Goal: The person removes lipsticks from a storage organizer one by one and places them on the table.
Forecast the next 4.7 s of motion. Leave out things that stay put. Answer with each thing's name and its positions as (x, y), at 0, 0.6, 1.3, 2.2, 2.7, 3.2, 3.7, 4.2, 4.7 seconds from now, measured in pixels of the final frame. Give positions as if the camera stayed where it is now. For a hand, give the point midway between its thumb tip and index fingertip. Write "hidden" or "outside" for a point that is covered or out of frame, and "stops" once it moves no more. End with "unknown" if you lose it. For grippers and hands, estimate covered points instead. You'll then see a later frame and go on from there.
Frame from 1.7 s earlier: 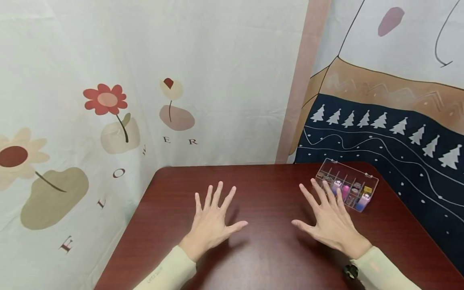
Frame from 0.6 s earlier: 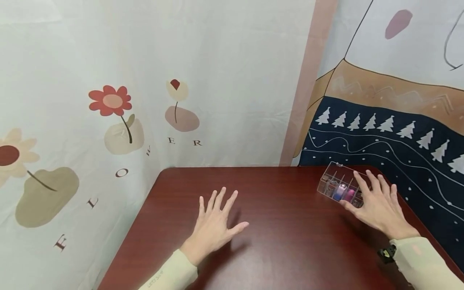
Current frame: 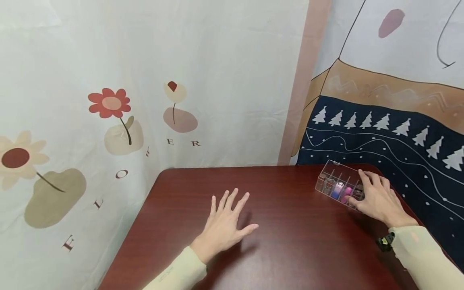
clear plastic lipstick organizer: (347, 187) (343, 191) (329, 197) (311, 205) (298, 210) (291, 214) (287, 216) (283, 218) (278, 220)
left hand: (247, 209) (262, 208) (277, 202) (283, 198) (281, 201) (274, 208) (269, 210) (264, 212) (257, 215)
right hand: (350, 186) (345, 189) (332, 197) (313, 202) (303, 207) (294, 211) (290, 213) (285, 214) (279, 216)

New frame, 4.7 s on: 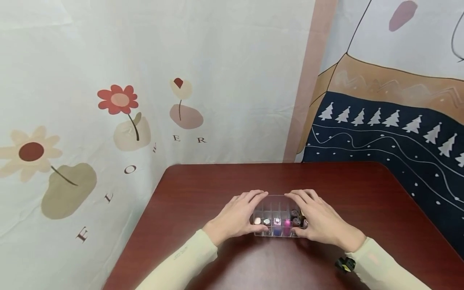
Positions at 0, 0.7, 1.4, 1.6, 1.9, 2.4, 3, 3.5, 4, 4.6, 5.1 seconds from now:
left hand: (261, 211) (261, 210) (258, 212) (256, 213) (255, 212) (254, 213) (253, 213) (250, 214) (247, 220) (246, 225) (246, 225)

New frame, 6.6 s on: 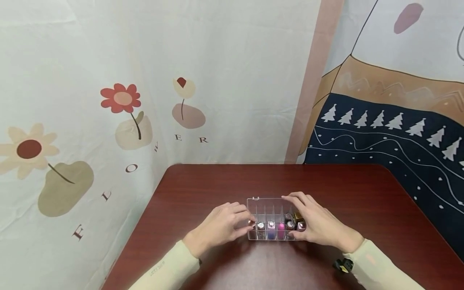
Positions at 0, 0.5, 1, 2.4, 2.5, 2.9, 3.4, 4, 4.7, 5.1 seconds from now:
rose-gold lipstick: (252, 225) (253, 222) (253, 218) (237, 200) (236, 199) (228, 193) (222, 189) (223, 192) stops
left hand: (247, 226) (248, 221) (247, 214) (229, 195) (227, 193) (220, 188) (213, 185) (216, 186) stops

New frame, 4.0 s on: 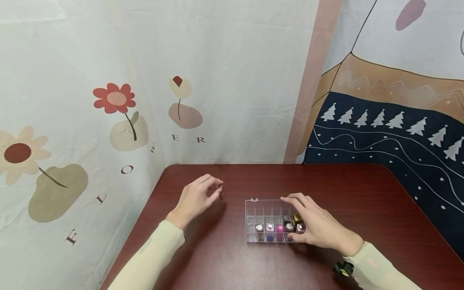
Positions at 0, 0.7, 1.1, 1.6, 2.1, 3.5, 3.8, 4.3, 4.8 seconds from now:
left hand: (214, 187) (219, 188) (217, 188) (216, 185) (233, 193) (255, 224) stops

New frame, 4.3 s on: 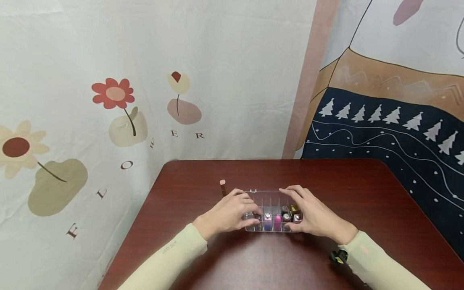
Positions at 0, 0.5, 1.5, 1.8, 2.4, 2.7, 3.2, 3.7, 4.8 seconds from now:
silver-capped lipstick: (257, 218) (257, 217) (257, 215) (257, 213) (252, 207) (247, 205) (239, 202) (231, 198) (219, 193)
left hand: (254, 220) (253, 220) (252, 213) (252, 211) (247, 203) (242, 201) (234, 197) (225, 193) (211, 188)

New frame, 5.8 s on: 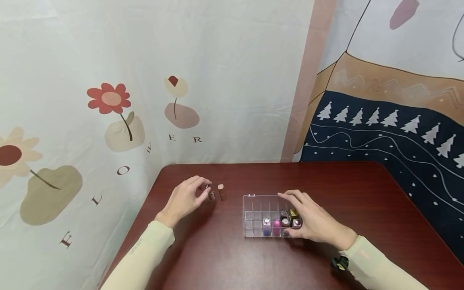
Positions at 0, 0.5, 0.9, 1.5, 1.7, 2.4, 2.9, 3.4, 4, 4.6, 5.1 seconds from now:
left hand: (203, 188) (204, 187) (204, 188) (205, 189) (205, 188) (212, 186) (229, 194) (246, 209) (260, 220) (265, 226) (265, 226)
right hand: (275, 214) (275, 214) (276, 214) (275, 214) (275, 214) (276, 214) (277, 213) (284, 213) stops

